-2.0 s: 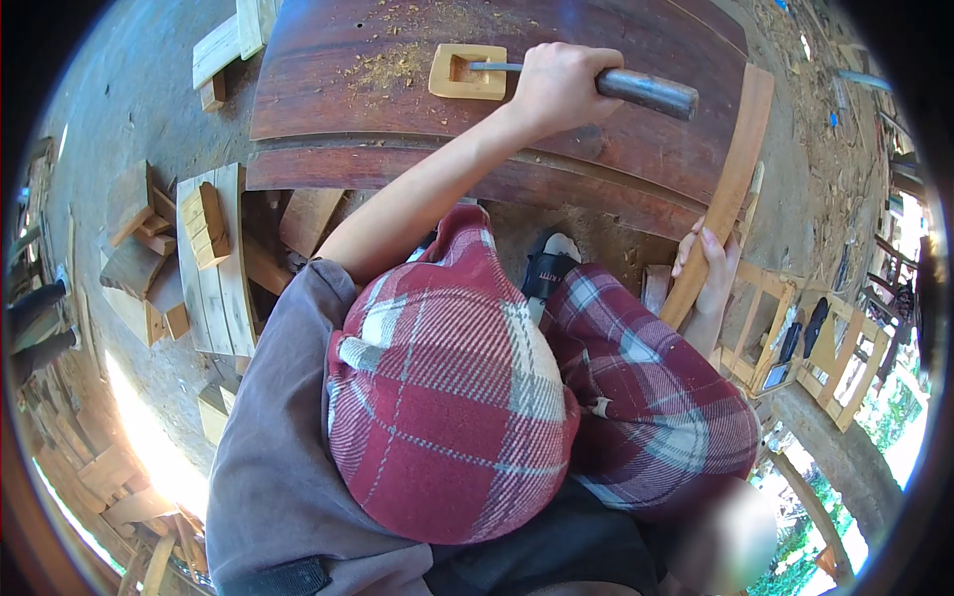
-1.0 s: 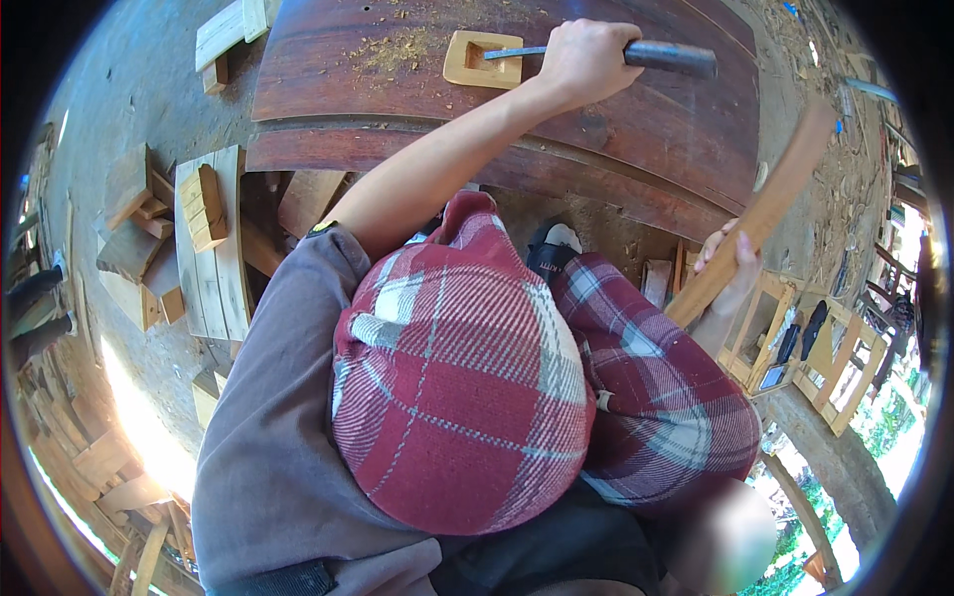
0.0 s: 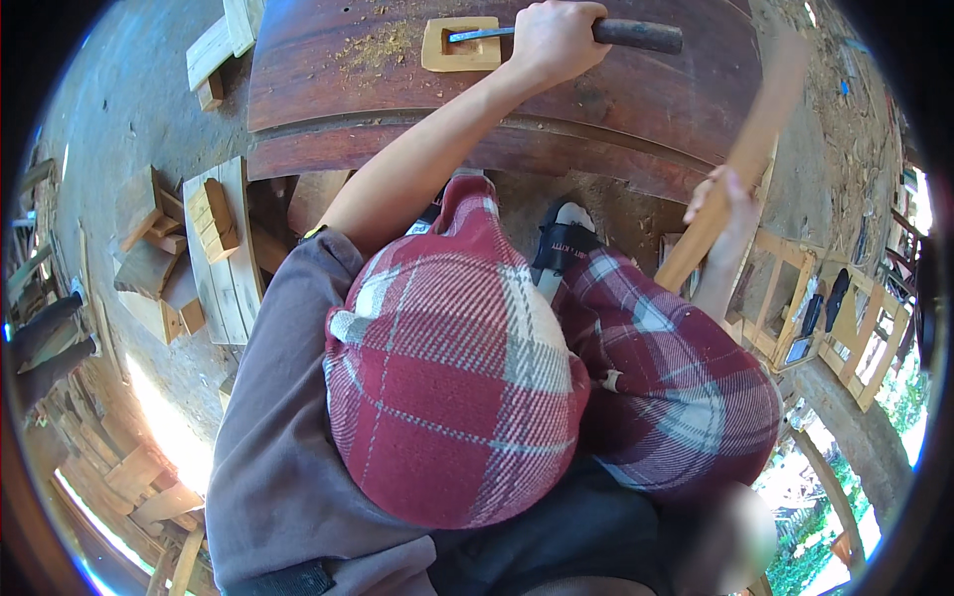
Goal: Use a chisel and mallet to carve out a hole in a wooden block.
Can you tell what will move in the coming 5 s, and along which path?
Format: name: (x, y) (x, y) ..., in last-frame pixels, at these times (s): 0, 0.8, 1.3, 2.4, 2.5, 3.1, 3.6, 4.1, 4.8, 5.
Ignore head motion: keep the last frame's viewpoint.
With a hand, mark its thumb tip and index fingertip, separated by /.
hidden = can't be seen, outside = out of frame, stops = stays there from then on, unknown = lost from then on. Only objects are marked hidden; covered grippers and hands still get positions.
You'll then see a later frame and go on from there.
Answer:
chisel with dark handle: (601, 31) (602, 42) (607, 24) (593, 37) (582, 30) (594, 29) (594, 25) (585, 14) (590, 14) (573, 13)
long wooden stick mallet: (741, 168) (719, 151) (761, 176) (726, 155) (682, 139) (743, 158) (762, 165) (781, 174) (750, 170) (735, 138)
left hand: (605, 32)/(597, 29) (613, 51)/(609, 31) (617, 38)/(608, 23) (595, 44)/(588, 31) (589, 39)/(582, 27) (598, 34)/(592, 20) (597, 30)/(590, 17) (593, 21)/(586, 8) (571, 12)/(563, 6) (580, 13)/(572, 5)
right hand: (714, 174)/(704, 171) (703, 183)/(692, 184) (727, 196)/(714, 187) (696, 174)/(682, 170) (678, 169)/(673, 169) (731, 170)/(711, 179) (757, 179)/(729, 184) (775, 190)/(747, 191) (713, 167)/(697, 163) (713, 151)/(697, 148)

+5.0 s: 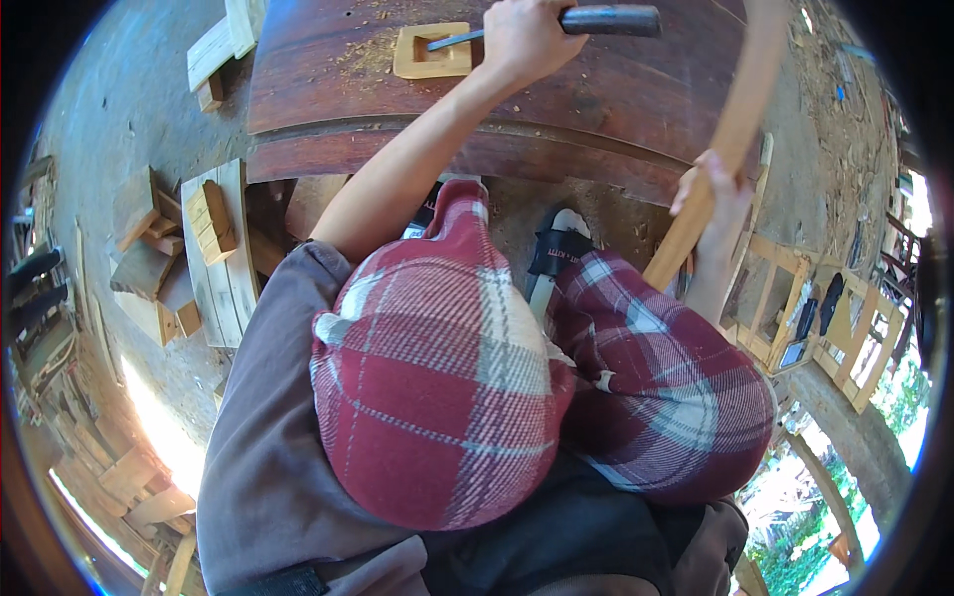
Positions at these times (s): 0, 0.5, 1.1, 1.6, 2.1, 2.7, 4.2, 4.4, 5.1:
chisel with dark handle: (571, 21) (574, 25) (562, 19) (556, 21) (549, 22) (555, 16) (540, 18) (554, 9) (542, 14)
long wooden stick mallet: (730, 145) (714, 140) (738, 150) (661, 131) (677, 135) (709, 148) (730, 129) (718, 140) (733, 128)
left hand: (578, 21)/(570, 13) (579, 25)/(571, 19) (571, 20)/(564, 17) (559, 21)/(550, 19) (555, 23)/(548, 19) (564, 18)/outside (549, 19)/(545, 10) (563, 8)/outside (559, 12)/(548, 6)
right hand: (708, 157)/(693, 154) (677, 156)/(672, 158) (722, 156)/(702, 155) (668, 150)/(657, 153) (663, 157)/(659, 163) (699, 167)/(687, 178) (702, 143)/(694, 149) (701, 156)/(694, 162) (716, 159)/(706, 157)

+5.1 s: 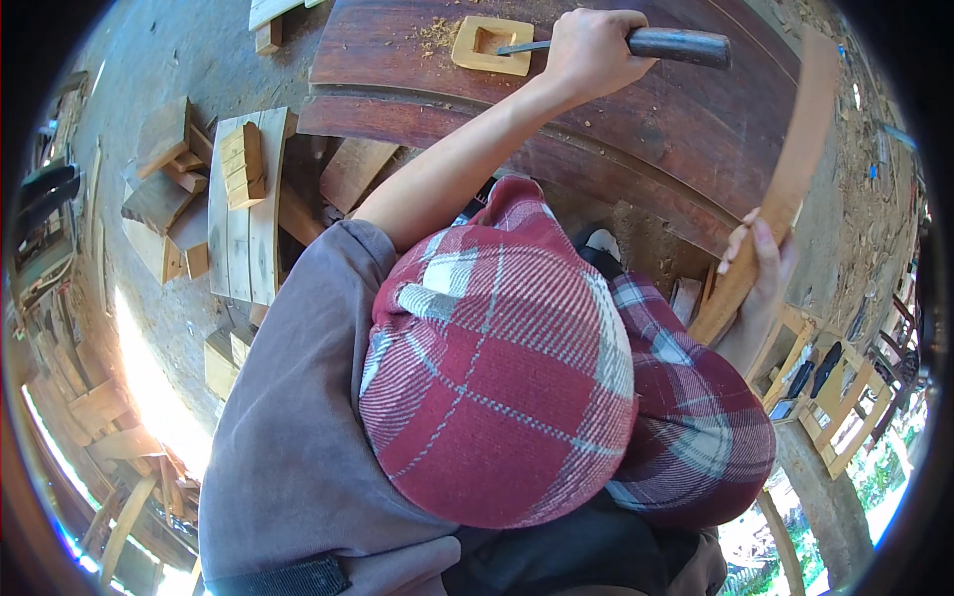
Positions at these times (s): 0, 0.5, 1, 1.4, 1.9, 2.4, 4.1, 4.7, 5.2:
chisel with dark handle: (637, 42) (637, 40) (638, 46) (631, 40) (621, 41) (622, 38) (640, 37) (653, 19) (653, 30)
long wooden stick mallet: (786, 194) (755, 187) (787, 202) (795, 206) (724, 170) (780, 201) (715, 188) (750, 168) (759, 164)
left hand: (654, 44)/(644, 36) (651, 44)/(642, 38) (642, 44)/(636, 37) (643, 43)/(637, 36) (631, 42)/(625, 35) (630, 40)/(626, 32) (664, 40)/(650, 30) (664, 16)/(649, 11) (663, 29)/(651, 23)
right hand: (766, 219)/(754, 213) (728, 212)/(716, 201) (761, 210)/(747, 206) (757, 208)/(741, 205) (713, 193)/(708, 187) (745, 203)/(727, 198) (697, 205)/(690, 198) (741, 184)/(729, 175) (733, 171)/(729, 170)

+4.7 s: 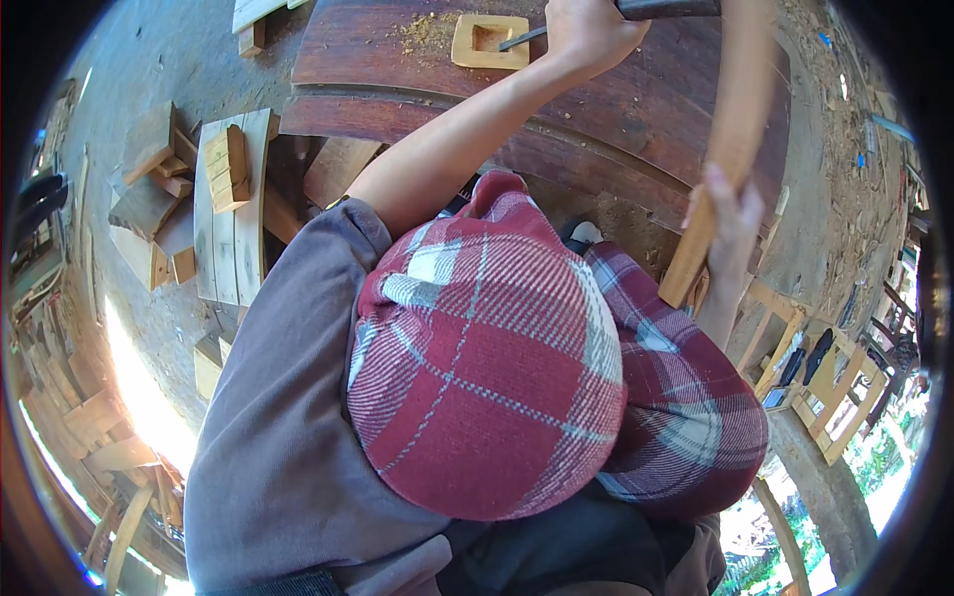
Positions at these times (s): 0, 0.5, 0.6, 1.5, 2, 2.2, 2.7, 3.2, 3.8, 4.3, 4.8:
chisel with dark handle: (626, 9) (627, 19) (627, 19) (511, 38) (636, 29) (634, 54) (614, 12) (623, 15) (632, 35) (638, 31) (633, 39)
long wooden stick mallet: (729, 152) (737, 147) (765, 161) (753, 157) (743, 140) (733, 141) (741, 150) (745, 147) (757, 165) (742, 164) (759, 176)
left hand: (637, 6)/(622, 1) (636, 18)/(624, 13) (636, 20)/(624, 14) outside (643, 24)/(630, 16) (631, 66)/(625, 53) (637, 12)/(621, 5) (646, 16)/(626, 6) (647, 35)/(632, 29) (646, 32)/(634, 25) (640, 39)/(632, 35)
right hand: (720, 168)/(708, 160) (711, 155)/(708, 155) (727, 163)/(718, 157) (735, 169)/(729, 174) (715, 168)/(714, 156) (707, 172)/(709, 159) (714, 183)/(714, 170) (720, 183)/(723, 176) (733, 186)/(728, 178) (718, 182)/(715, 172) (731, 183)/(721, 178)

